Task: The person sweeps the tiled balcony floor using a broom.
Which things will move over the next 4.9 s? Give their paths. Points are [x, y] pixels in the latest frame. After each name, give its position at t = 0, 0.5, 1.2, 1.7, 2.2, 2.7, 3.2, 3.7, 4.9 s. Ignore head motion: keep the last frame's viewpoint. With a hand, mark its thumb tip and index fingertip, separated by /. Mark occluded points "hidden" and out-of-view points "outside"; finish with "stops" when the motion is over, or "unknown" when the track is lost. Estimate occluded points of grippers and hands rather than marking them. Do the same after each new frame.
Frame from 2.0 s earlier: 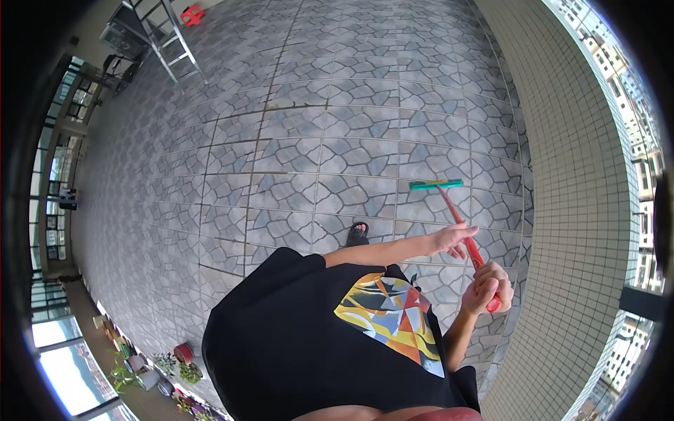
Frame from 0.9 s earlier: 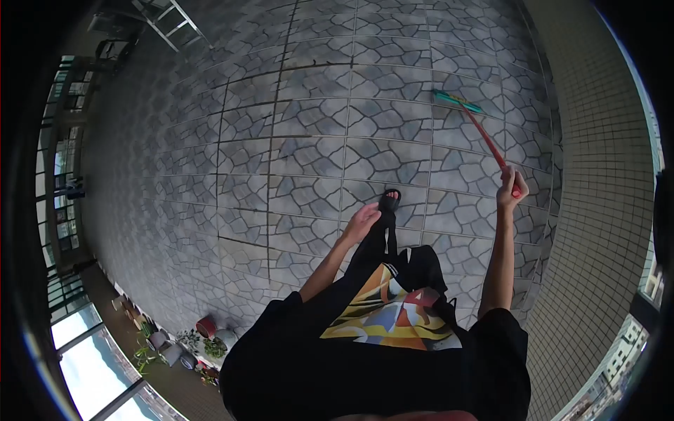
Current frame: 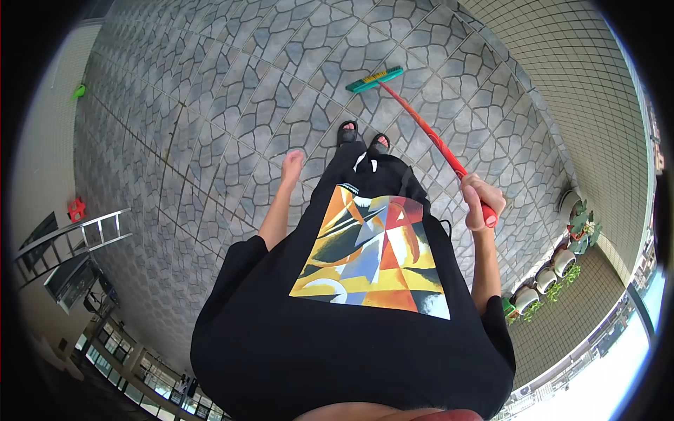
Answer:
broom with red handle and green head: [420, 122] [442, 145] [421, 149] [513, 178] [566, 123] [481, 49] [504, 182] [536, 161] [519, 143]
left hand: [301, 151]/[303, 153] [405, 124]/[408, 147] [397, 127]/[395, 134] [488, 167]/[484, 179] [523, 95]/[520, 108] [313, 196]/[310, 199] [399, 146]/[390, 156] [524, 140]/[522, 163] [406, 136]/[397, 125]
right hand: [470, 186]/[469, 198] [469, 225]/[459, 226] [457, 185]/[456, 197] [527, 218]/[525, 222] [585, 195]/[575, 204] [488, 68]/[483, 82] [510, 205]/[504, 224] [559, 233]/[541, 234] [516, 161]/[511, 172]

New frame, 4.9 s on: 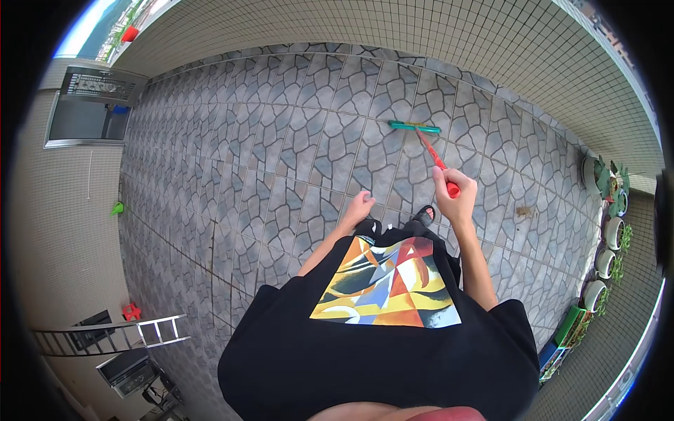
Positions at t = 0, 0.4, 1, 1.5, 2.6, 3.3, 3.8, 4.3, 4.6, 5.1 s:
broom with red handle and green head: [432, 153] [426, 193] [291, 93] [291, 77] [435, 200] [436, 232] [435, 254] [484, 256] [551, 250] [597, 247]
left hand: [375, 200]/[368, 193] [435, 199]/[440, 192] [344, 86]/[323, 76] [322, 301]/[319, 305] [459, 225]/[462, 219] [388, 258]/[376, 254] [419, 325]/[419, 325] [451, 308]/[449, 307] [459, 300]/[453, 300] [507, 278]/[498, 274]
right hand: [437, 170]/[441, 183] [426, 203]/[436, 223] [318, 111]/[340, 120] [302, 81]/[308, 84] [477, 258]/[484, 271] [455, 255]/[469, 251] [480, 232]/[485, 241] [532, 235]/[537, 243] [596, 246]/[595, 254] [638, 231]/[634, 243]

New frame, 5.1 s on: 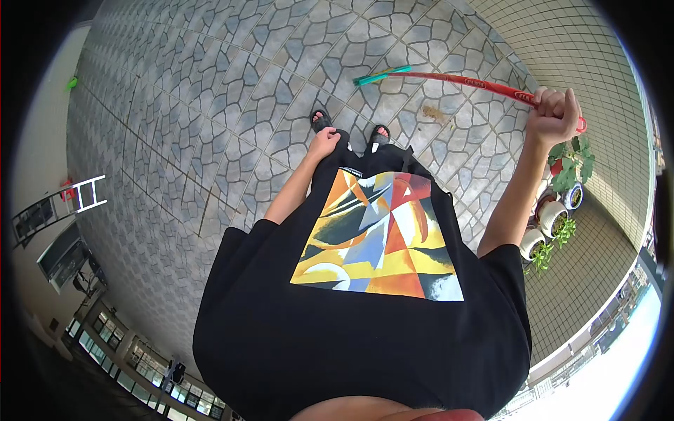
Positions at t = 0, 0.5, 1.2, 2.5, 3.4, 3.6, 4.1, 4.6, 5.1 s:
broom with red handle and green head: [455, 79] [428, 115] [489, 188] [480, 141] outside outside outside hidden hidden
left hand: [339, 134]/[334, 129] [423, 116]/[432, 102] [473, 187]/[486, 190] [466, 139]/[469, 138] [271, 14]/[266, 21] [259, 28]/[258, 33] outside outside outside
right hand: [571, 96]/[561, 118] [461, 156]/[464, 170] [521, 261]/[519, 265] [492, 214]/[512, 219] outside unknown

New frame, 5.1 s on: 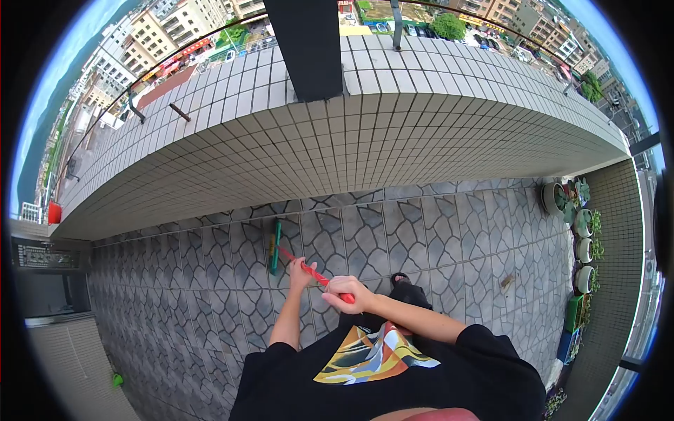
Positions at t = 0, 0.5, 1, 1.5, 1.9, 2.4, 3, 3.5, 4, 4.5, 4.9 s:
broom with red handle and green head: [311, 272] [349, 261] [497, 242] [487, 237] [484, 280] [497, 313] [545, 343] [551, 335] [517, 321] [543, 356] [552, 363]
left hand: [316, 266]/[304, 258] [348, 264]/[333, 253] [482, 247]/[476, 245] [470, 243]/[460, 233] [423, 355]/[420, 357] [436, 370]/[434, 369] [535, 329]/[529, 324] [520, 351]/[515, 343] outside [529, 354]/[529, 341] [540, 352]/[538, 352]
right hand: [325, 297]/[337, 300] [380, 279]/[391, 281] [532, 248]/[538, 253] [518, 256]/[524, 257] [501, 270]/[499, 276] [511, 307]/[508, 311] [568, 357]/[569, 359] [569, 326]/[563, 330] [526, 322]/[523, 322] [566, 367]/[568, 368] [575, 372]/[574, 373]

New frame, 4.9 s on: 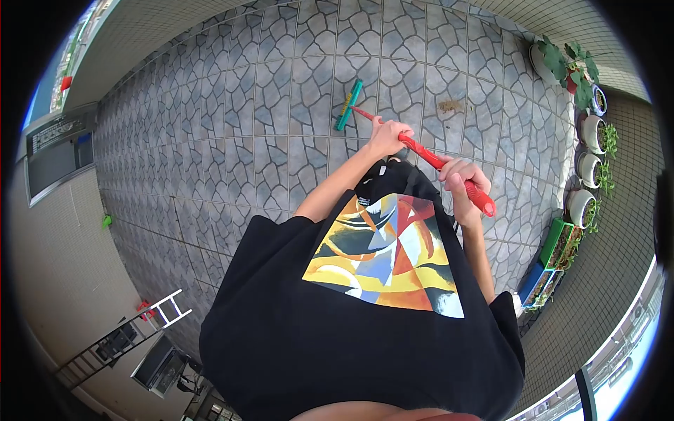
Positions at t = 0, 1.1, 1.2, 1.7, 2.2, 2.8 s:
broom with red handle and green head: [406, 141] [485, 147] [504, 144] [538, 137] [531, 83] [499, 99]
left hand: [410, 138]/[408, 138] [480, 134]/[478, 131] [495, 138]/[493, 135] [513, 121]/[511, 112] unknown
right hand: [451, 174]/[453, 185] [517, 176]/[529, 187] [536, 173]/[546, 187] [606, 193]/[592, 196] [555, 92]/[546, 104] [595, 138]/[587, 155]

